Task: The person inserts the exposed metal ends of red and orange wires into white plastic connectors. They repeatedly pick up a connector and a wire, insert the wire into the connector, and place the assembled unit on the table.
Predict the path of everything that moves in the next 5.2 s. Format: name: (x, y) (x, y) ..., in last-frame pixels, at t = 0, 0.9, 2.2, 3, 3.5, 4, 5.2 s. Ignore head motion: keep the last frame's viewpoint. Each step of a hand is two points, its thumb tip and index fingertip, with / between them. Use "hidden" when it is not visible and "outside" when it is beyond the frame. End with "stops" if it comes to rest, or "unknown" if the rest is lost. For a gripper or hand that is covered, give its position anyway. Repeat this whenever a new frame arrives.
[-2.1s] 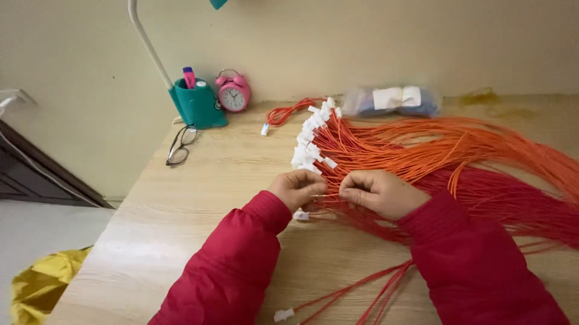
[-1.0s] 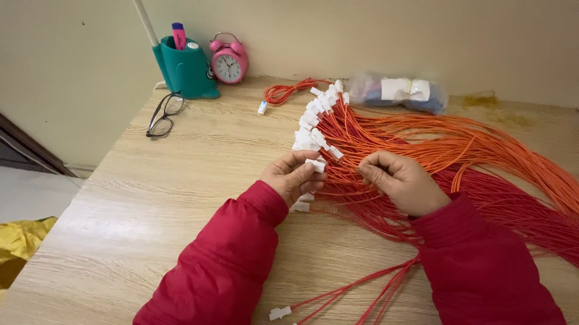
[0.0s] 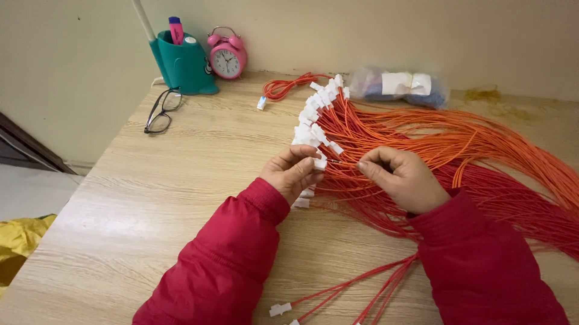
white connector on red wire: (280, 309) (280, 309) (280, 309) (281, 304) (301, 187) (314, 168) (315, 165)
white connector on red wire: hidden (291, 324) (291, 324) (288, 323) (299, 198) (301, 173) (296, 168)
small bunch of orange wires with metal ends: (459, 174) (459, 174) (459, 174) (459, 174) (459, 174) (459, 174) (457, 237)
left hand: (311, 160)/(314, 153) (313, 162)/(315, 151) (324, 170)/(318, 160) (306, 157)/(307, 150) (311, 149)/(316, 153) (321, 163)/(326, 158) (313, 170)/(315, 155)
right hand: (364, 163)/(357, 168) (366, 162)/(363, 175) (351, 168)/(350, 179) (325, 302)/(326, 285) (337, 220)/(339, 213) (345, 194)/(347, 191) (418, 185)/(421, 181)

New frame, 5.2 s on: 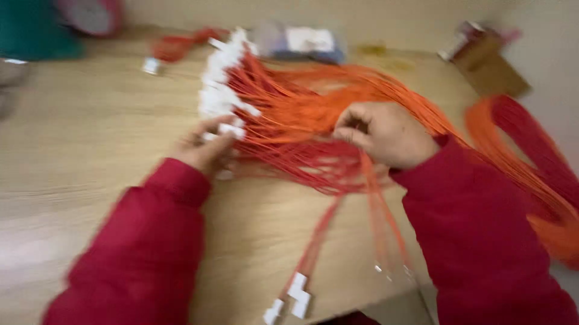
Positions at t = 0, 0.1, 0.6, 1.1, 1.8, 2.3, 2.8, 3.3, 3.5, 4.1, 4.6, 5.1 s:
white connector on red wire: (233, 131) (231, 130) (232, 134) (234, 134) (233, 136) (231, 130) (229, 111) (244, 116) hidden hidden hidden (242, 113)
small bunch of orange wires with metal ends: (369, 176) (371, 180) (376, 194) (377, 194) (370, 182) (271, 102) (275, 99) (253, 105) (252, 113) (250, 128) (250, 117) (258, 102)
left hand: (231, 136)/(231, 120) (230, 131)/(229, 116) (232, 134)/(231, 120) (233, 135)/(233, 122) (234, 137)/(233, 124) (238, 131)/(234, 114) (237, 97)/(235, 94) (251, 104)/(250, 98) (218, 92)/(222, 84) (219, 95)/(224, 92) (220, 100)/(226, 96) (242, 104)/(244, 98)
right hand: (336, 134)/(338, 131) (365, 142)/(366, 137) (379, 197)/(378, 194) (382, 209)/(380, 206) (373, 173)/(359, 172) (288, 116)/(278, 106) (277, 106)/(278, 123) (259, 109)/(261, 129) (267, 111)/(266, 128) (262, 137)/(261, 145) (266, 124)/(255, 126) (269, 107)/(271, 122)

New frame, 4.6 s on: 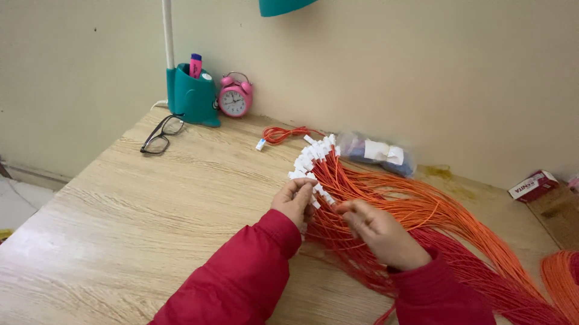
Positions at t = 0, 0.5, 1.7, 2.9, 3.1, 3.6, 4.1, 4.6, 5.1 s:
small bunch of orange wires with metal ends: (338, 208) (349, 200) (360, 197) (356, 200) (355, 202) (353, 203) (374, 193) (369, 192) (343, 206)
left hand: (309, 185)/(314, 184) (327, 194)/(328, 189) (316, 193)/(320, 187) (320, 195)/(322, 187) (323, 199)/(324, 190) (327, 204)/(328, 194) (321, 203)/(321, 197) (320, 191)/(308, 169) (333, 196)/(333, 195)
right hand: (345, 216)/(333, 214) (353, 204)/(349, 215) (362, 202)/(356, 209) (362, 209)/(357, 213) (361, 209)/(355, 211) (354, 210)/(352, 214) (373, 188)/(362, 196) (363, 191)/(355, 195) (343, 209)/(337, 206)

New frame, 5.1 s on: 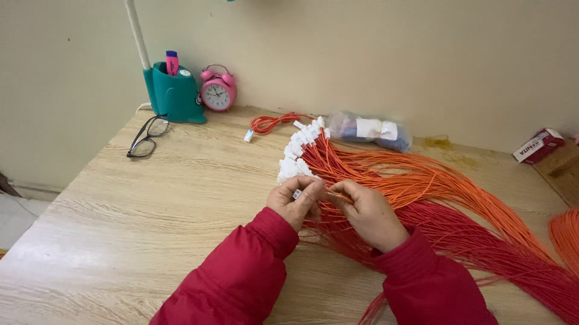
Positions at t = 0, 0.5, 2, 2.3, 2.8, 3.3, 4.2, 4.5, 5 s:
white connector on red wire: (297, 194) (294, 194) (309, 187) (308, 183) (310, 183) (313, 184) (319, 189) (305, 191) hidden
small bunch of orange wires with metal ends: (333, 192) (338, 187) (352, 183) (350, 185) (350, 187) (348, 189) (342, 190) (355, 179) (331, 192)
left hand: (321, 183)/(323, 182) (317, 181)/(318, 181) (307, 180)/(309, 171) (303, 181)/(307, 166) (304, 184)/(306, 167) (308, 185)/(309, 168) (316, 189)/(316, 173) (297, 183)/(298, 169) (328, 192)/(324, 172)
right hand: (333, 195)/(327, 193) (340, 186)/(334, 189) (348, 183)/(345, 187) (348, 183)/(345, 189) (348, 188)/(347, 192) (347, 191)/(344, 192) (341, 192)/(336, 191) (349, 182)/(340, 180) (331, 195)/(322, 198)

